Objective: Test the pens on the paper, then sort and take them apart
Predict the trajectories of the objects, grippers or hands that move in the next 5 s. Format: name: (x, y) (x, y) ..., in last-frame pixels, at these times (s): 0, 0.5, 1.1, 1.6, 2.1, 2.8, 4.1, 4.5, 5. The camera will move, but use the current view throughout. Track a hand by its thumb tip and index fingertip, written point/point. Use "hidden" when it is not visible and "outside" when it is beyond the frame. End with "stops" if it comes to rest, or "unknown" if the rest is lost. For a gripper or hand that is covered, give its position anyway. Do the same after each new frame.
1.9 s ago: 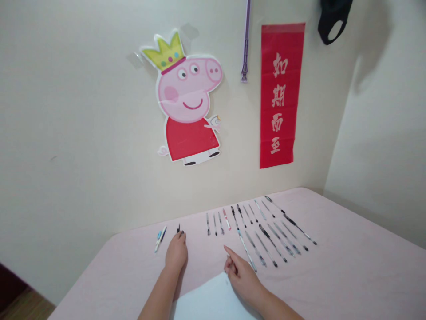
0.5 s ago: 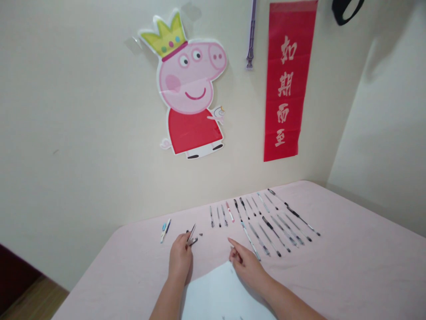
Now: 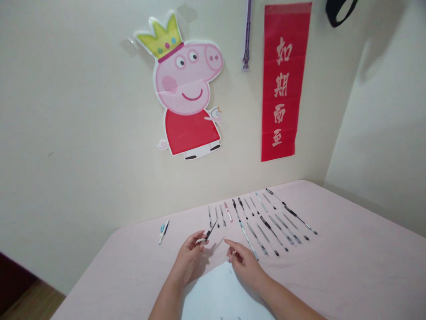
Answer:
clear pen with black grip: (206, 237) (214, 250) (214, 255) (208, 257) (207, 257) (204, 252) (196, 244) (198, 244) (202, 245)
thin black ink refill: (212, 228) (223, 242) (222, 264) (231, 234) (230, 235) (227, 235) hidden hidden hidden
left hand: (204, 244)/(203, 232) (215, 255)/(214, 244) (216, 258)/(216, 249) (214, 256)/(214, 247) (212, 255)/(213, 246) (211, 254)/(213, 246) (198, 243)/(202, 233) (199, 244)/(203, 244) (204, 246)/(210, 243)
right hand: (231, 258)/(223, 241) (231, 260)/(223, 237) (230, 260)/(221, 242) (242, 245)/(243, 224) unknown

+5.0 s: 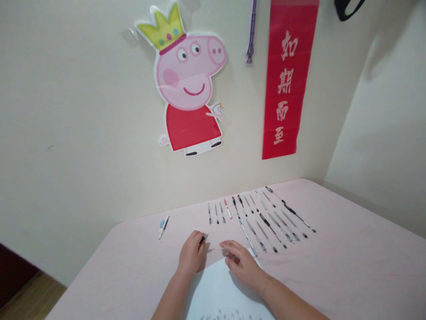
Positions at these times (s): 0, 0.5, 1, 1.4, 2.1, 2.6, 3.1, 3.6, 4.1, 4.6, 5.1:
clear pen with black grip: (202, 241) (213, 249) (213, 249) (214, 250) (215, 247) (216, 249) stops
left hand: (204, 241)/(209, 239) (222, 249)/(224, 248) (226, 248)/(223, 251) (225, 249)/(224, 253) (218, 249)/(222, 250) (221, 251)/(224, 252) (224, 253)/(228, 249) (224, 252)/(229, 247) (224, 253)/(229, 251) stops
right hand: (230, 261)/(218, 246) (226, 248)/(223, 240) (225, 255)/(223, 243) (226, 249)/(224, 248) (229, 244)/(230, 246) (228, 249)/(227, 249) (230, 251)/(228, 251) (230, 248)/(232, 254) (229, 246)/(234, 259) (229, 248)/(233, 260) (228, 250)/(231, 259)

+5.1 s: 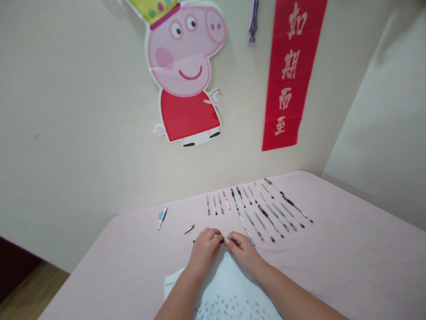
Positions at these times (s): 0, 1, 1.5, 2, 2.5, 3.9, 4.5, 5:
clear pen with black grip: (217, 240) (218, 241) (218, 241) (219, 234) (221, 240) (229, 239) (236, 251) (238, 244)
clear pen cap with black clip: (189, 229) (189, 229) (189, 229) (189, 229) (189, 229) (203, 231) stops
left hand: (222, 242)/(225, 241) (222, 242)/(223, 241) (222, 242)/(223, 237) (220, 238)/(221, 240) (223, 241)/(224, 245) (201, 234)/(207, 230) stops
right hand: (226, 240)/(229, 249) (228, 240)/(227, 243) (226, 237)/(227, 241) (231, 232)/(232, 235) (227, 246)/(217, 230) (221, 253)/(221, 262) (223, 258)/(219, 259) (227, 256)/(225, 257)

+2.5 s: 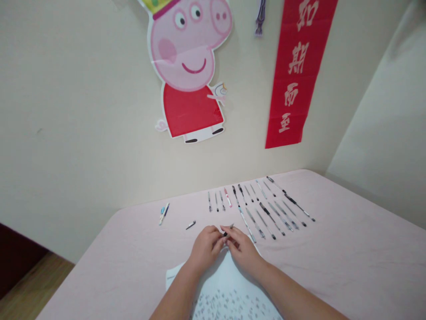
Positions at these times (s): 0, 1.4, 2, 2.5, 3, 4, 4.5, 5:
clear pen with black grip: (222, 236) (230, 235) (237, 247) (239, 241) (239, 240) (237, 242) stops
clear pen cap with black clip: (191, 225) (205, 227) (204, 228) stops
left hand: (224, 237)/(226, 241) (203, 229)/(208, 226) (203, 230)/(208, 226) (204, 231)/(209, 227) (207, 232)/(210, 231) stops
right hand: (229, 242)/(219, 227) (222, 249)/(222, 257) (224, 253)/(220, 254) (228, 252)/(226, 253) (229, 249)/(227, 251) (229, 252)/(226, 254) stops

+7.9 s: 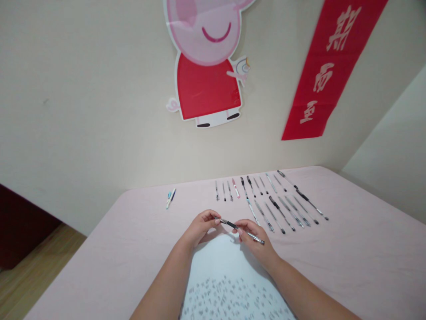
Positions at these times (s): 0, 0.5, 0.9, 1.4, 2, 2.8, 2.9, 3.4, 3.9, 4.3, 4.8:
clear pen with black grip: (242, 231) (241, 232) (241, 232) (233, 225) (225, 230) (236, 220) (236, 219) (242, 214) stops
clear pen cap with black clip: (218, 220) (220, 225) (221, 227) (219, 218) (218, 219) (232, 211) (233, 210) (240, 207) stops
left hand: (221, 222)/(219, 219) (220, 228)/(218, 224) (221, 228)/(218, 224) (217, 217)/(216, 215) (216, 212)/(215, 207) (216, 212)/(216, 209) (216, 212)/(216, 209) (217, 212)/(217, 210) (218, 212)/(217, 210) (218, 212)/(217, 210) (209, 212)/(211, 207)
right hand: (238, 230)/(234, 228) (236, 230)/(232, 229) (236, 231)/(231, 230) (236, 233)/(230, 226) (229, 245)/(223, 238) (241, 235)/(234, 233) (243, 235)/(235, 225) (249, 231)/(243, 218) (248, 232)/(241, 218) (242, 234)/(231, 221) (234, 250)/(224, 250)

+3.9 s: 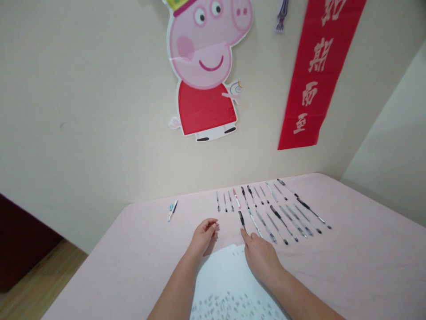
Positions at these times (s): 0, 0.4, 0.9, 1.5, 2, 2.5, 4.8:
white pen barrel: (172, 212) (172, 212) (172, 212) (177, 204) (196, 215) (199, 218) (211, 231)
dark purple ink refill: (175, 207) (175, 207) (175, 207) (188, 212) (198, 216) (202, 219) (222, 229)
left hand: (219, 224)/(218, 222) (219, 223)/(218, 222) (211, 224)/(212, 219) (178, 211)/(181, 208) (194, 224)/(199, 218) (199, 227)/(202, 225) (209, 242)/(212, 240)
right hand: (250, 244)/(243, 229) (244, 246)/(233, 232) (237, 263)/(227, 264) (236, 261)/(231, 266) (236, 261)/(230, 264) (235, 260)/(227, 260) unknown

